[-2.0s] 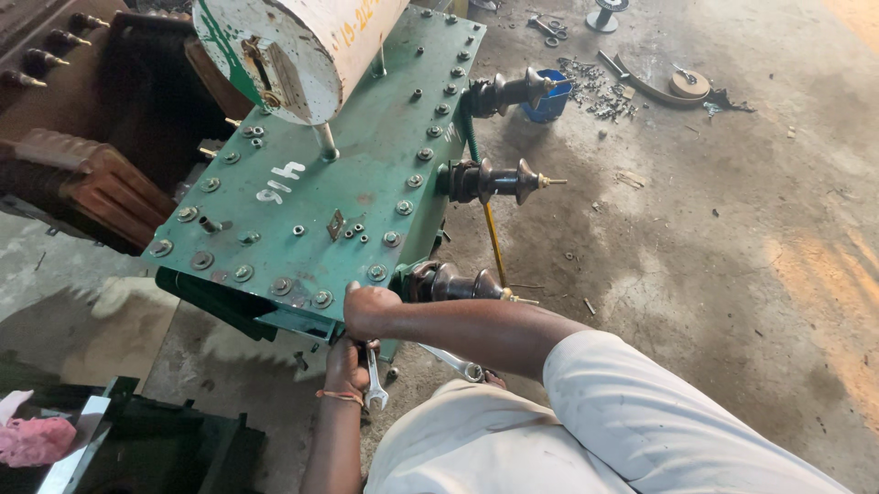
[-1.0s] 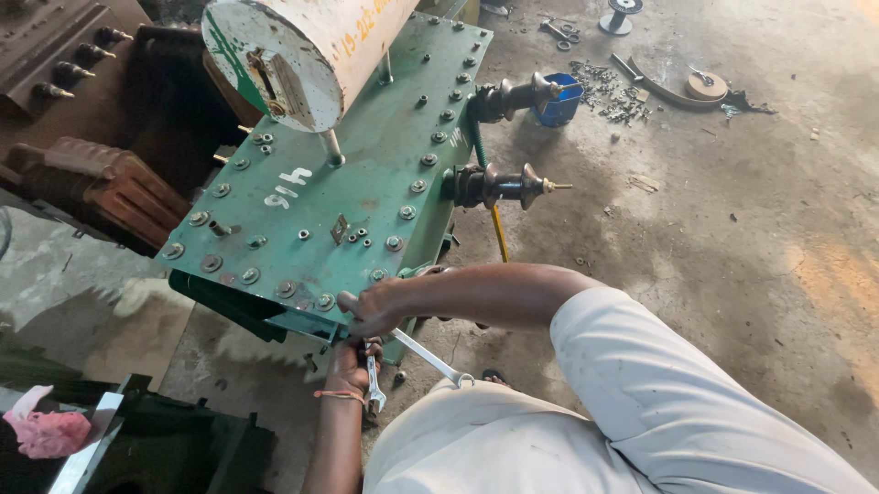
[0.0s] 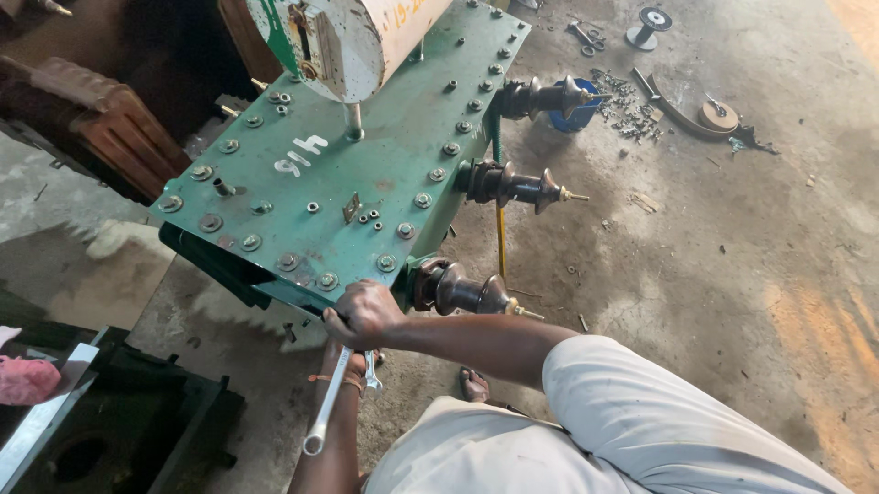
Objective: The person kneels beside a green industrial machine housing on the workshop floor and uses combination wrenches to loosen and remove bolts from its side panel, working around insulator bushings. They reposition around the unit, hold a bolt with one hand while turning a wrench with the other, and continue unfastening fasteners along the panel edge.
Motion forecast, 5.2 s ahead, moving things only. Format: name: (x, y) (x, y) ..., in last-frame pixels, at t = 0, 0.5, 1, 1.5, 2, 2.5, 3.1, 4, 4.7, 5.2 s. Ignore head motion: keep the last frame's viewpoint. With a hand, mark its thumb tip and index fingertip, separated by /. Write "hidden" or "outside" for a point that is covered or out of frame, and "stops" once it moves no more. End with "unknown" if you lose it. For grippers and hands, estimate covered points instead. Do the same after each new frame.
small open-ended steel wrench: (369, 366) (380, 363) (386, 356) (399, 355) hidden hidden hidden hidden hidden hidden
long steel ring wrench with socket: (334, 386) (334, 367) (375, 221) (376, 222) hidden hidden hidden hidden hidden hidden
left hand: (331, 301)/(356, 298) (351, 314)/(363, 315) (373, 308)/(371, 308) (379, 309)/(379, 297) (390, 317)/(382, 304) (398, 309)/(393, 300) (399, 308)/(392, 301) (403, 309)/(390, 302) (400, 310)/(395, 307) (393, 303)/(388, 300)
right hand: (321, 318)/(347, 324) (352, 352)/(347, 344) (359, 229)/(365, 252) (362, 225)/(374, 246) (361, 214)/(392, 224) (367, 212)/(394, 222) (366, 211)/(390, 222) (372, 210)/(391, 223) (378, 210)/(392, 224) (384, 209)/(395, 224)

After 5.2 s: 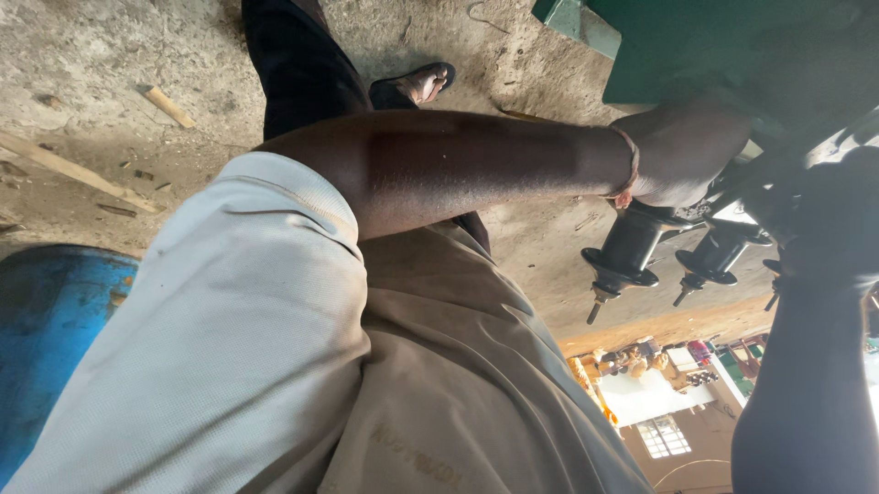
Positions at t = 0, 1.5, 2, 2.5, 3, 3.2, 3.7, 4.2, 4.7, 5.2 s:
long steel ring wrench with socket: hidden hidden hidden hidden (702, 294) (705, 296) (874, 169) outside (831, 227) (697, 303)
left hand: (703, 172)/(710, 159) (710, 188)/(730, 172) (727, 163)/(752, 156) (742, 165)/(742, 174) (749, 172)/(754, 187) (759, 167)/(757, 185) (745, 168)/(769, 172) (744, 160)/(742, 174) (754, 167)/(752, 181) (757, 171)/(769, 190)
right hand: outside/(854, 182) outside/(866, 206) (855, 209)/(869, 225) (757, 227)/(777, 219) (730, 254)/(761, 205) (739, 231)/(756, 185) outside/(788, 179) outside/(850, 172) (810, 232)/(855, 213) (747, 248)/(766, 232)

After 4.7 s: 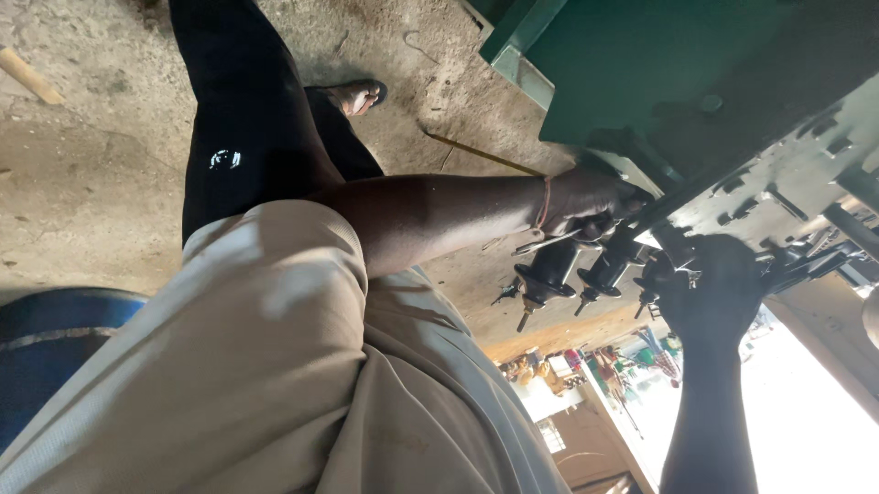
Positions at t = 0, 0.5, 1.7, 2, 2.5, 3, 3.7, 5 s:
small open-ended steel wrench: (555, 240) (554, 253) (551, 241) (551, 240) (547, 236) (542, 231) (536, 231) (528, 228)
long steel ring wrench with socket: (700, 255) (612, 312) (688, 282) (630, 305) (577, 307) (804, 176) (576, 297) (755, 192)
left hand: (648, 207)/(646, 217) (649, 210)/(657, 225) (640, 216)/(656, 220) (643, 213)/(651, 221) (638, 212)/(653, 213) (629, 204)/(632, 211) (620, 201)/(623, 202) (602, 197)/(606, 203)
right hand: (682, 258)/(709, 246) (648, 268)/(659, 257) (697, 286)/(739, 283) (616, 319)/(619, 310) (621, 301)/(616, 291) (711, 245)/(713, 218) (569, 311)/(591, 286) (714, 275)/(727, 227)

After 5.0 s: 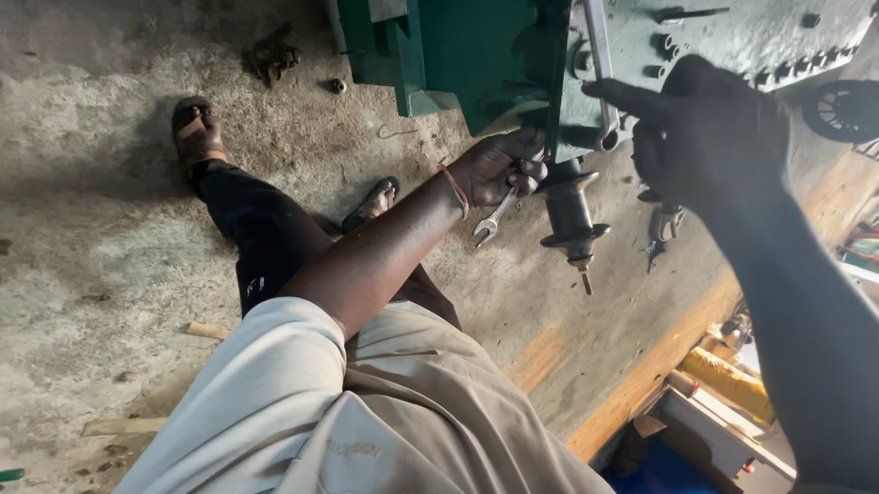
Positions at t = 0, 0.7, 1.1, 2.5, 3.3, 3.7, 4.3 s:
small open-ended steel wrench: (504, 207) (500, 207) (498, 208) (496, 198) (498, 193) (497, 191) (487, 188)
long steel ring wrench with socket: (599, 41) (515, 152) (645, 57) (706, 62) outside (754, 148) (662, 176)
left hand: (539, 137)/(552, 137) (535, 143)/(553, 141) (534, 137)/(545, 132) (536, 130)/(547, 126) (539, 132)/(543, 123) (534, 124)/(541, 120) (529, 124)/(548, 104)
right hand: (644, 128)/(605, 86) (606, 190)/(575, 170) (707, 120)/(700, 73) (671, 123)/(674, 79) (585, 68)/(599, 26) (773, 140)/(763, 175) (658, 170)/(653, 158)

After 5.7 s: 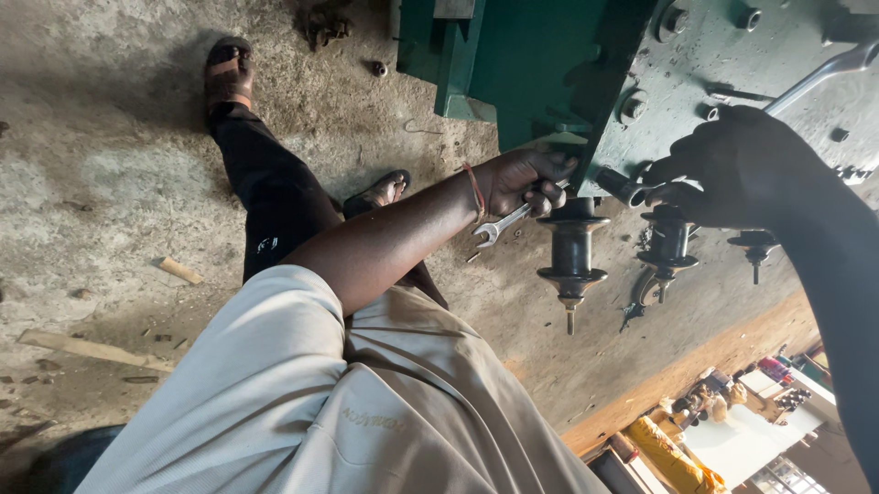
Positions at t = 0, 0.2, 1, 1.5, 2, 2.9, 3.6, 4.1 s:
small open-ended steel wrench: (514, 217) (516, 217) (513, 222) (518, 223) (519, 222) (521, 231) (521, 249) (523, 221)
long steel ring wrench with socket: (760, 118) (753, 128) (758, 112) (747, 145) (706, 234) (647, 224) (538, 242) (644, 232)
left hand: (571, 172)/(577, 166) (575, 166)/(577, 166) (570, 179)/(571, 170) (578, 175)/(579, 173) (582, 174)/(581, 177) (580, 179)/(577, 179) (566, 174)/(572, 176) (559, 158)/(564, 162)
right hand: (663, 198)/(653, 178) (662, 193)/(659, 180) (666, 190)/(657, 180) (670, 186)/(662, 175) (720, 186)/(692, 178) (643, 213)/(637, 178) (629, 172)/(614, 173) (614, 198)/(615, 172)

